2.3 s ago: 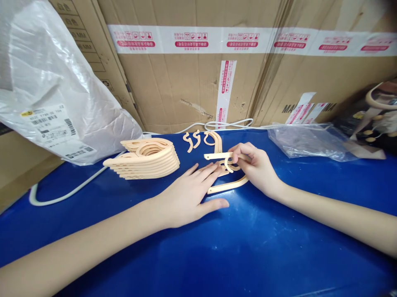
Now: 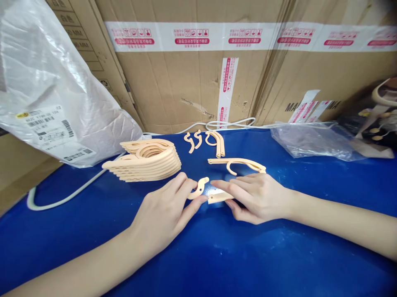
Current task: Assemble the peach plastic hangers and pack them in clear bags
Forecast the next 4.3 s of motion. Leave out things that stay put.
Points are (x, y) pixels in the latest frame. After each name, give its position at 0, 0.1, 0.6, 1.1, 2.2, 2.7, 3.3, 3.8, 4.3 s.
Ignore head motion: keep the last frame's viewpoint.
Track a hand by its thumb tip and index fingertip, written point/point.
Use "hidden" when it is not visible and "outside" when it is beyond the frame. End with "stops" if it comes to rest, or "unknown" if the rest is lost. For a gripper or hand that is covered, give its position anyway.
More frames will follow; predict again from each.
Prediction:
peach S-shaped hanger clip: (198, 189) (199, 189) (198, 186) (199, 191) (197, 201) (197, 201) (196, 204) (198, 205) (199, 202)
left hand: (204, 195)/(196, 191) (203, 195)/(196, 195) (199, 190)/(197, 187) (197, 195)/(202, 189) (213, 203)/(194, 202) (213, 204)/(196, 200) (213, 205)/(193, 204) (210, 209)/(198, 198) (208, 204)/(197, 196)
right hand: (229, 198)/(215, 186) (228, 198)/(215, 189) (225, 196)/(210, 187) (222, 195)/(212, 183) (225, 197)/(215, 187) (225, 199)/(214, 189) (225, 200)/(215, 189) (226, 201)/(214, 191) (223, 204)/(212, 192)

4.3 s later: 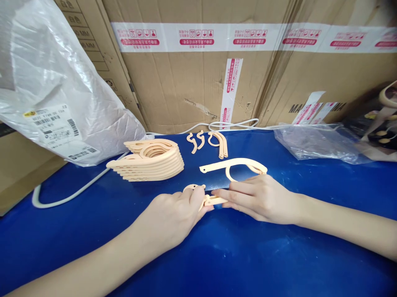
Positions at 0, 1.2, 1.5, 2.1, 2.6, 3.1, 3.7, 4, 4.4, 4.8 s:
peach folding hanger body with hook: (239, 176) (234, 180) (235, 181) (235, 182) (235, 181) (235, 181) (234, 182) (232, 183) (233, 184) (232, 194)
peach S-shaped hanger clip: (203, 203) (201, 204) (201, 205) (201, 206) (201, 206) (201, 207) (201, 213) hidden hidden hidden
left hand: (212, 206)/(201, 197) (209, 204)/(198, 199) (208, 204)/(197, 200) (209, 204)/(197, 206) (209, 202)/(197, 206) (211, 204)/(196, 209) (212, 211)/(195, 214) (211, 215)/(206, 214) (208, 212)/(204, 211) (206, 222)/(207, 221)
right hand: (227, 206)/(215, 193) (223, 207)/(209, 199) (224, 207)/(209, 200) (224, 208)/(209, 199) (223, 207)/(209, 199) (224, 208)/(208, 200) (225, 210)/(211, 203) (225, 213)/(213, 205) (236, 170)/(230, 176) (230, 170)/(226, 183)

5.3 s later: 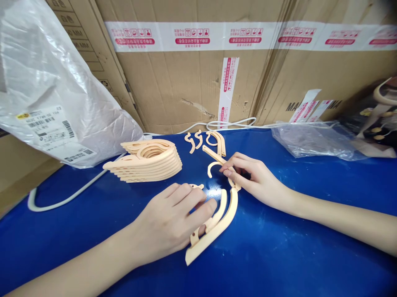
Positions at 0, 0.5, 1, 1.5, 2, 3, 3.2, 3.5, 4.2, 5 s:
peach folding hanger body with hook: (227, 191) (225, 190) (224, 184) (220, 188) (220, 195) (233, 219) (233, 221) (214, 218) (211, 211) (201, 195)
peach S-shaped hanger clip: (208, 223) (203, 218) (208, 204) (209, 198) hidden hidden hidden (211, 191) (208, 189) (208, 180)
peach S-shaped hanger clip: (195, 186) (195, 186) (195, 186) (195, 186) (195, 186) (195, 186) (179, 187) (213, 173) (237, 187) (238, 190)
left hand: (202, 211)/(211, 206) (207, 208)/(205, 206) (207, 210)/(209, 204) (207, 207)/(211, 200) (205, 209)/(213, 203) (209, 239)/(228, 231) (206, 235)/(225, 233) (199, 205)/(208, 212) (204, 207)/(202, 210) (195, 186)/(199, 192)
right hand: (226, 171)/(222, 175) (226, 169)/(222, 172) (229, 165)/(221, 168) (227, 172)/(218, 179) (225, 182)/(219, 188) (201, 191)/(201, 186) (198, 184)/(202, 183) (223, 158)/(222, 160) (228, 191)/(219, 183) (231, 198)/(227, 197)

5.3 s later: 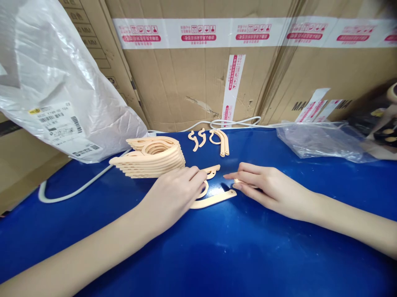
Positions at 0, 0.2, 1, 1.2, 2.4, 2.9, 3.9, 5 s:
peach folding hanger body with hook: (205, 191) (210, 190) (211, 185) (211, 184) (213, 184) (213, 184) (214, 188) (205, 196)
peach S-shaped hanger clip: (239, 181) (243, 178) (239, 179) (239, 179) hidden hidden (246, 195) (236, 188)
left hand: (204, 184)/(204, 184) (221, 206)/(217, 194) (214, 195)/(211, 198) (213, 194)/(210, 198) (213, 197)/(214, 198) (212, 197)/(212, 201) (216, 201)/(216, 199) (206, 190)/(208, 175)
right hand: (237, 185)/(224, 183) (235, 179)/(229, 175) (230, 191)/(234, 189) (230, 188)/(236, 191) (231, 191)/(241, 191) (232, 192)/(242, 192) (234, 196)/(245, 199) (247, 196)/(240, 209)

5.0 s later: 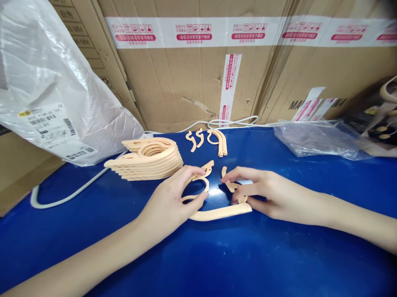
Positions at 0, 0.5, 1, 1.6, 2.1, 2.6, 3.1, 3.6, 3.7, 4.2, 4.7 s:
peach folding hanger body with hook: (203, 198) (205, 212) (205, 208) (205, 206) (217, 197) (223, 199) (217, 196) (218, 196) (217, 198) (138, 128) (139, 143)
peach S-shaped hanger clip: (205, 172) (205, 172) (202, 170) (202, 171) (206, 176) (209, 193) (202, 204) (201, 205) (202, 208) (118, 141) (121, 149)
peach S-shaped hanger clip: (234, 189) (231, 222) (232, 208) (223, 214) (225, 190) (223, 182) (206, 186) (176, 161) (169, 155) (126, 119) (129, 136)
left hand: (204, 191)/(206, 176) (208, 194)/(208, 183) (207, 192)/(208, 186) (208, 192)/(208, 183) (196, 187)/(211, 185) (200, 198)/(218, 184) (215, 214)/(214, 178) (221, 219)/(212, 172) (222, 223)/(214, 174) (147, 140)/(141, 106) (144, 151)/(144, 128)
right hand: (245, 196)/(239, 210) (243, 266)/(244, 246) (245, 236)/(241, 231) (244, 234)/(226, 233) (240, 188)/(226, 195) (235, 185)/(229, 183) (232, 185)/(235, 184) (234, 192)/(245, 197) (233, 197)/(245, 200) (234, 202)/(224, 187) (232, 201)/(223, 187)

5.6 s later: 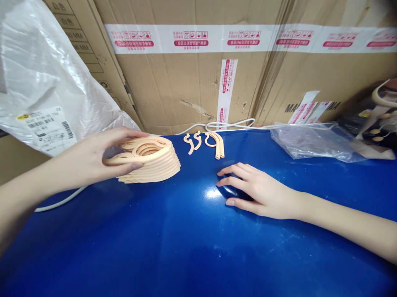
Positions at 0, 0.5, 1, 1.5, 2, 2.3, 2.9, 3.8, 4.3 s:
peach S-shaped hanger clip: (189, 144) (189, 144) (189, 144) (189, 144) (189, 144) (188, 143) (191, 156) (190, 164) (192, 162)
peach S-shaped hanger clip: (198, 140) (198, 140) (198, 140) (198, 140) (198, 140) (196, 139) (200, 151) (197, 161) (201, 164)
peach hanger hook: (208, 140) (208, 140) (208, 140) (208, 140) (208, 140) (208, 140) (214, 157) (208, 166) (211, 167)
pair of curved peach hanger arms: (220, 143) (220, 143) (220, 143) (220, 143) (220, 143) (219, 141) (229, 154) (249, 168) (224, 220)
left hand: (146, 160)/(148, 137) (146, 164)/(147, 137) (123, 166)/(126, 129) (199, 209)/(212, 182) (212, 208)/(212, 181) (218, 167)/(215, 151) (217, 181)/(215, 162) (195, 189)/(211, 177) (185, 185)/(198, 177)
right hand: (228, 204)/(219, 189) (227, 203)/(219, 190) (227, 203)/(219, 190) (227, 202)/(219, 189) (221, 165)/(219, 157) (218, 149)/(215, 146) (231, 169)/(226, 168) (255, 172)/(249, 160) (232, 228)/(224, 219)

